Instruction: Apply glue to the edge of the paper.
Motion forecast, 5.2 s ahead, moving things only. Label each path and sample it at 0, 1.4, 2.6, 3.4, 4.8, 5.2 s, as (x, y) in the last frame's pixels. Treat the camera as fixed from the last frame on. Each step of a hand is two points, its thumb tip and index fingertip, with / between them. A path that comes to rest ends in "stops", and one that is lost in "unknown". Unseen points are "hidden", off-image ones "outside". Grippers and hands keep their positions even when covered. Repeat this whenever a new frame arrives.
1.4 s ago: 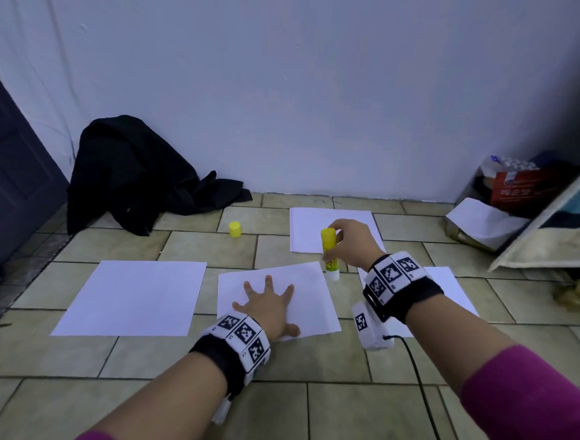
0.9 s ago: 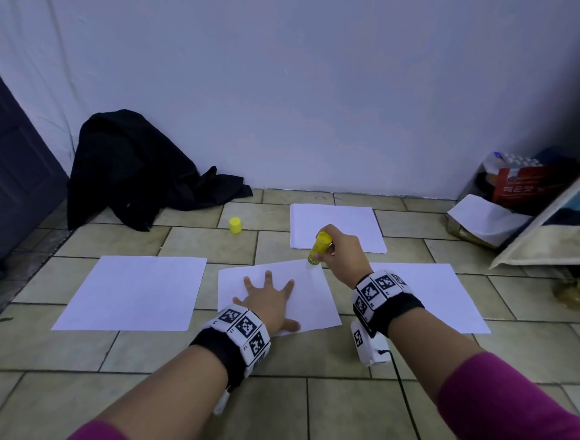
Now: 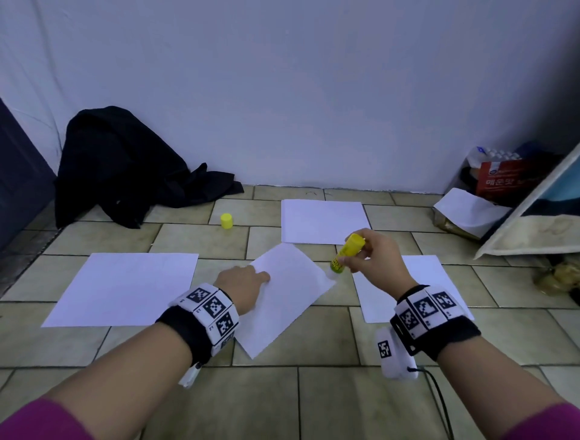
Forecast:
yellow glue stick: (347, 253) (308, 283) (308, 235) (332, 270) (282, 247) (330, 272)
left hand: (251, 296)/(268, 277) (275, 312)/(264, 276) (268, 301)/(278, 280) (264, 298)/(277, 279) (270, 308)/(266, 274) (271, 305)/(268, 272)
right hand: (340, 261)/(347, 247) (306, 289)/(304, 273) (305, 235)/(308, 224) (329, 275)/(327, 262) (281, 248)/(283, 234) (327, 275)/(327, 264)

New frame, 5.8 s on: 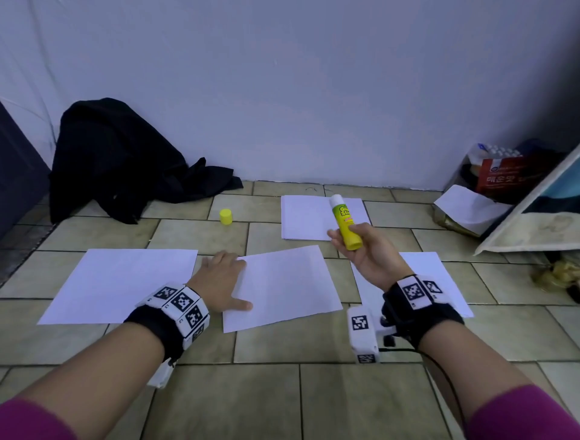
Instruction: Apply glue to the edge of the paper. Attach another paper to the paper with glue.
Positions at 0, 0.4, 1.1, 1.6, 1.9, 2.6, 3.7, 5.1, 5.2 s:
yellow glue stick: (345, 222) (270, 221) (234, 219) stops
white paper sheet: (415, 275) (415, 275) (415, 275) (415, 275) (407, 285) (408, 286) (326, 286) (308, 288) (308, 288)
right hand: (349, 225)/(346, 227) (266, 235)/(270, 222) (232, 238)/(243, 212) (360, 308)/(385, 260) (367, 309)/(384, 260) (377, 287)/(384, 258) (302, 275)/(303, 273) (275, 293)/(277, 275) (275, 292)/(277, 275)

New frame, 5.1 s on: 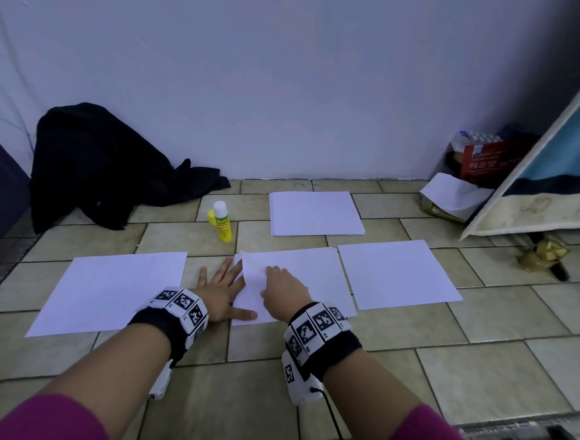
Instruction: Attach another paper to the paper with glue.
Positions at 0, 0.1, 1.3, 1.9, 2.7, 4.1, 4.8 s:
left hand: (259, 314)/(255, 270) (259, 314)/(255, 269) (261, 315)/(256, 269) (260, 313)/(255, 269) (262, 318)/(255, 268) (258, 321)/(237, 259) (242, 303)/(234, 277)
right hand: (266, 290)/(268, 272) (267, 288)/(268, 272) (264, 287)/(271, 273) (263, 290)/(272, 279) (264, 288)/(274, 278) (261, 286)/(268, 265) (249, 305)/(268, 278)

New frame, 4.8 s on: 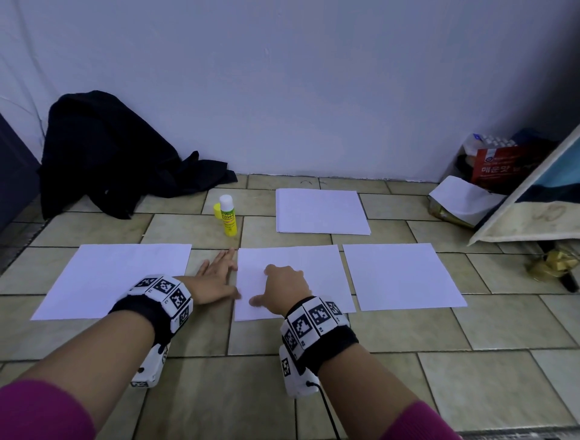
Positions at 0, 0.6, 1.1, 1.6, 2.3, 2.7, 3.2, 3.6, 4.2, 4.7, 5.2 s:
white paper sheet: (293, 282) (293, 281) (292, 281) (290, 284) (265, 308) (267, 309) (265, 312) (265, 294) (265, 294) (264, 311) (262, 308)
left hand: (245, 298)/(238, 271) (249, 311)/(244, 254) (248, 316)/(243, 255) (248, 307)/(235, 266) (242, 303)/(232, 256) (240, 304)/(231, 258) (236, 293)/(236, 272) (239, 308)/(225, 259) (239, 308)/(225, 260) (248, 297)/(243, 293) (242, 309)/(231, 256)
right hand: (252, 300)/(271, 274) (263, 295)/(267, 271) (275, 286)/(285, 244) (301, 284)/(320, 258) (259, 311)/(246, 261) (259, 278)/(271, 257) (258, 288)/(258, 273) (223, 308)/(232, 265) (294, 293)/(308, 254) (247, 301)/(258, 271) (248, 314)/(235, 256)

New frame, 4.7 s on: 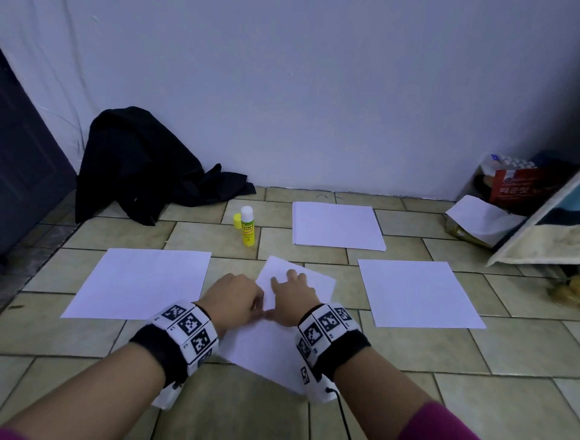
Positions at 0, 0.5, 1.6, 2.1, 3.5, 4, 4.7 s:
white paper sheet: (279, 322) (277, 318) (284, 310) (285, 305) (344, 215) (338, 222) (337, 225)
left hand: (264, 306)/(259, 303) (258, 318)/(248, 266) (261, 315)/(255, 284) (257, 338)/(250, 268) (266, 338)/(252, 270) (258, 331)/(253, 272) (254, 330)/(254, 271)
right hand: (263, 310)/(274, 282) (264, 324)/(253, 266) (311, 326)/(314, 279) (320, 326)/(336, 262) (381, 232)/(372, 219) (373, 231)/(364, 224) (363, 219)/(369, 216)

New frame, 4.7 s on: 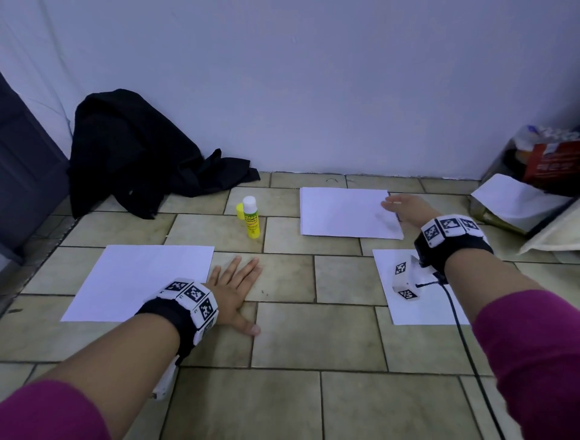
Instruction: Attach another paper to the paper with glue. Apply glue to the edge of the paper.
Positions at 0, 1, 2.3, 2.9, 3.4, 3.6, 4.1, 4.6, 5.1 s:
white paper sheet: (142, 281) (142, 281) (140, 282) (144, 283) (158, 238) (236, 272) (283, 297) (286, 293) (282, 292)
left hand: (260, 332)/(261, 265) (218, 297)/(197, 245) (178, 295)/(168, 298) (167, 280)/(171, 281) (145, 247)/(137, 247) (235, 276)/(227, 280) (306, 312)/(315, 297) (297, 319)/(307, 286) (297, 314)/(284, 269)
right hand: (378, 205)/(385, 201) (362, 346)/(391, 265) (362, 347)/(389, 266) (362, 347)/(390, 265) (363, 345)/(389, 264) (362, 344)/(389, 264) (360, 292)/(385, 265) (264, 229)/(276, 214) (249, 223)/(258, 214)

